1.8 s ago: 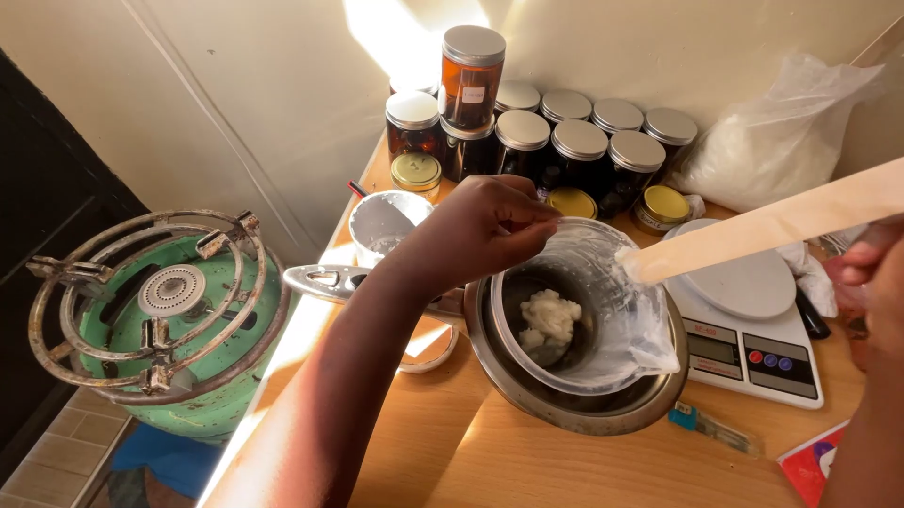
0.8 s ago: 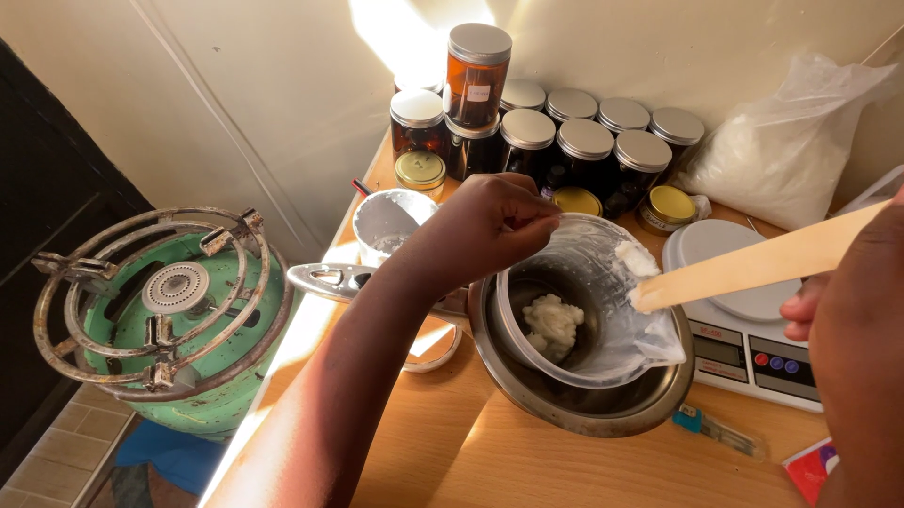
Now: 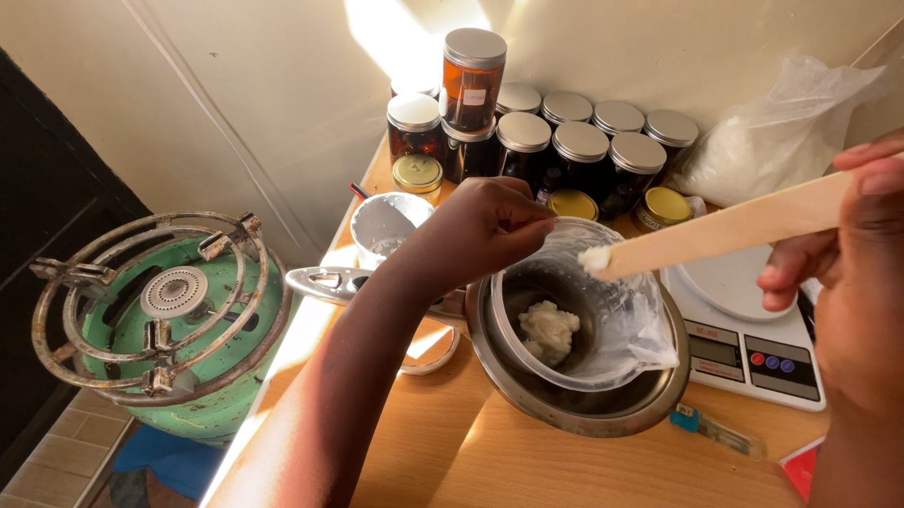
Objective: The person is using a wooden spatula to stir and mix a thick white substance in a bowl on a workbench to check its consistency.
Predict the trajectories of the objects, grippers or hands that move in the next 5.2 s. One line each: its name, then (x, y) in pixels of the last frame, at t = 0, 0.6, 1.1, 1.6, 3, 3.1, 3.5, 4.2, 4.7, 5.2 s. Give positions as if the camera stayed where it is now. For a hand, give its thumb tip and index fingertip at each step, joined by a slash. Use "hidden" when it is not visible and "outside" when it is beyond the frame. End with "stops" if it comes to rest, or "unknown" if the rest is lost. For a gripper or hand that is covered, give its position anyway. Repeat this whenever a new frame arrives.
wooden spatula: (742, 226) (600, 284) (596, 288) (593, 306) (619, 285) (610, 293) (608, 309) (572, 293) (586, 310) (588, 270)
right hand: (887, 182)/(843, 169) (630, 270)/(605, 258) (606, 288)/(581, 276) (611, 273)/(584, 293) (643, 253)/(613, 272) (639, 258)/(609, 279) (618, 284)/(607, 302) (577, 310)/(544, 289) (603, 279)/(579, 301) (593, 269)/(569, 254)

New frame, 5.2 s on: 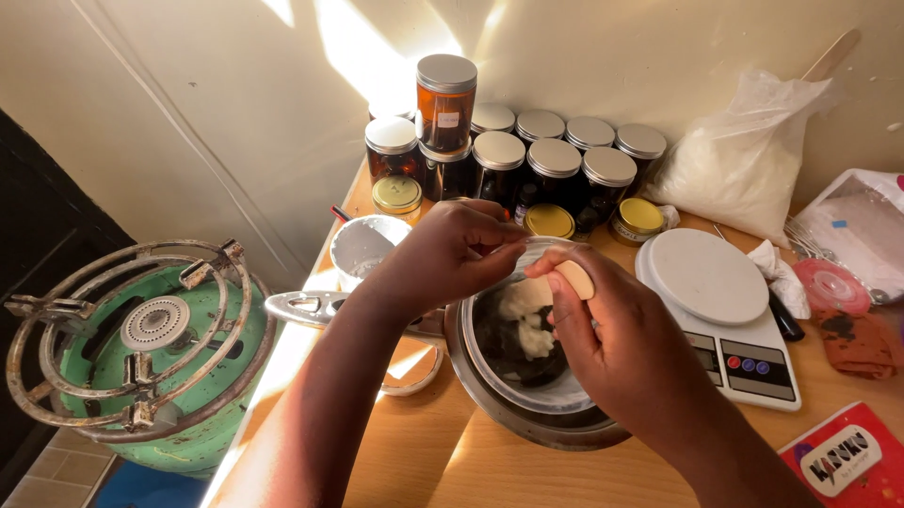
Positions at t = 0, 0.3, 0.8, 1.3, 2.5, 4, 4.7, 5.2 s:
wooden spatula: (555, 286) (553, 321) (551, 285) (588, 307) (586, 312) (550, 321) (551, 323) (540, 299)
right hand: (559, 285)/(537, 271) (563, 294)/(542, 314) (562, 277)/(540, 275) (597, 282)/(578, 300) (594, 282)/(577, 303) (560, 295)/(538, 316) (555, 300)/(537, 319) (548, 289)/(522, 293)

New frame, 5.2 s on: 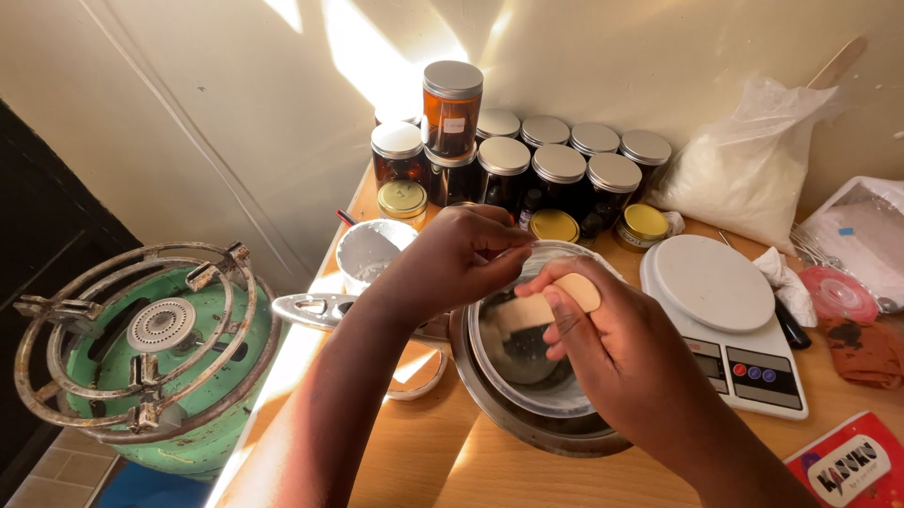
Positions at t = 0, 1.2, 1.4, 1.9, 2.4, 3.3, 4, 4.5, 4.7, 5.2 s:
wooden spatula: (545, 305) (601, 304) (580, 301) (544, 325) (569, 290) (576, 306) (578, 322) (557, 290) (550, 314) (588, 300)
right hand: (554, 294)/(528, 299) (608, 289)/(586, 299) (577, 304)/(559, 291) (550, 308)/(528, 325) (580, 279)/(560, 269) (579, 307)/(556, 295) (582, 296)/(564, 317) (572, 275)/(549, 278) (562, 287)/(542, 301) (597, 280)/(585, 291)

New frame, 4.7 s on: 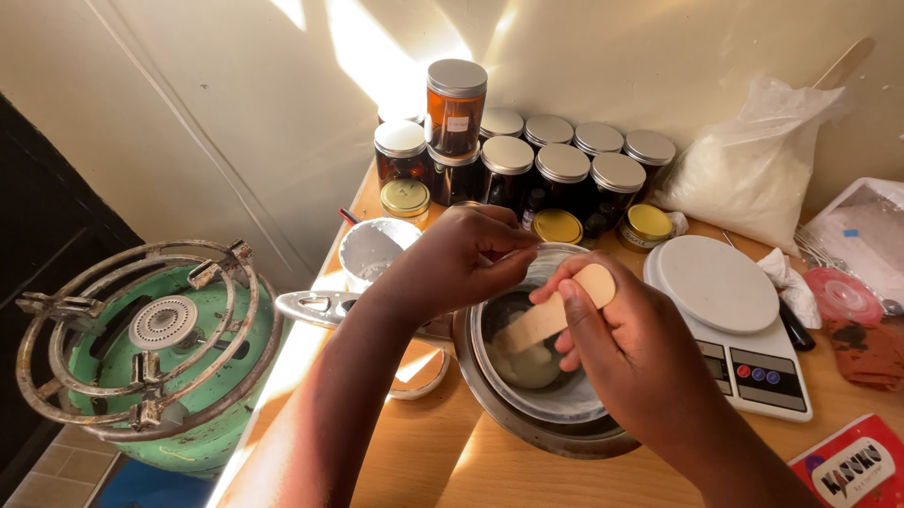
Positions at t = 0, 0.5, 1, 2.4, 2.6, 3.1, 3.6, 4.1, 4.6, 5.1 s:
wooden spatula: (554, 313) (593, 300) (578, 298) (566, 299) (575, 295) (570, 299) (578, 296) (566, 311) (578, 300) (566, 329)
right hand: (567, 286)/(546, 301) (602, 279)/(589, 291) (593, 275)/(572, 284) (589, 270)/(572, 277) (603, 264)/(582, 271) (600, 266)/(578, 273) (606, 265)/(586, 272) (583, 279)/(562, 297) (580, 304)/(551, 290) (570, 302)/(551, 323)

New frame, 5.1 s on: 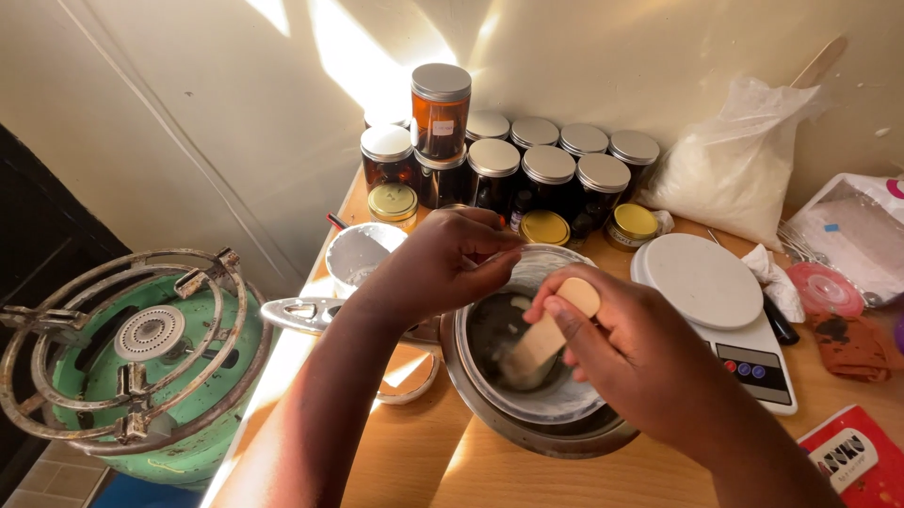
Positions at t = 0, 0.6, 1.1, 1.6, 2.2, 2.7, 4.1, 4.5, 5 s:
wooden spatula: (551, 330) (565, 289) (691, 249) (760, 249) (693, 259) (731, 235) (698, 248) (712, 276) (661, 248)
left hand: (518, 255)/(530, 261) (518, 255)/(531, 260) (518, 258)/(531, 263) (517, 257)/(533, 260) (517, 258)/(531, 261) (515, 258)/(528, 266) (511, 254)/(498, 272) (512, 253)/(503, 272) (515, 257)/(521, 268)
right hand: (554, 303)/(536, 324) (590, 266)/(571, 263) (741, 194)/(732, 194) (899, 176)/(823, 188) (761, 211)/(728, 213) (797, 187)/(771, 190) (749, 216)/(730, 218) (757, 237)/(740, 234) (705, 216)/(695, 211)

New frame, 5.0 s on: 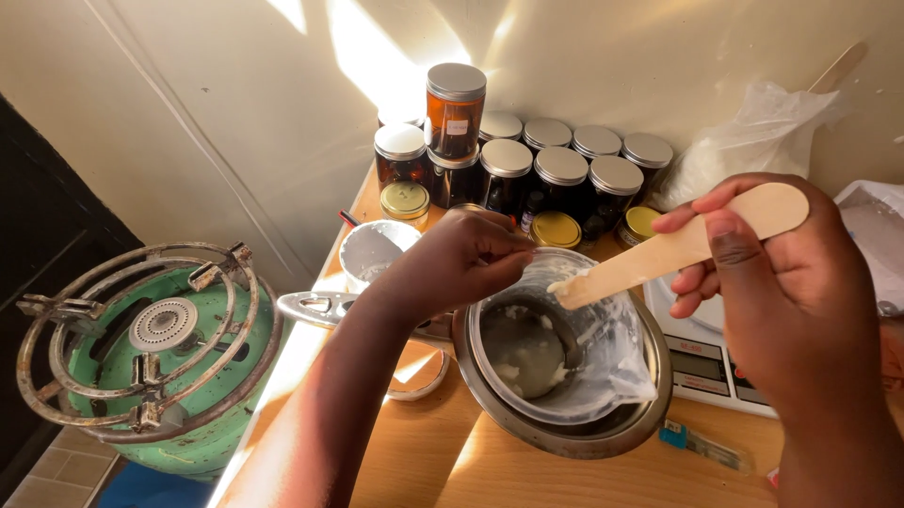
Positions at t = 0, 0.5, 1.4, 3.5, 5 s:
wooden spatula: (678, 248) (711, 255) (636, 277) hidden (688, 264)
left hand: (530, 256)/(534, 266) (531, 256)/(503, 279) (537, 262)/(539, 275) (534, 255)/(512, 280) (536, 257)/(518, 280)
right hand: (724, 216)/(713, 212) (761, 212)/(745, 211) (673, 213)/(688, 225) unknown

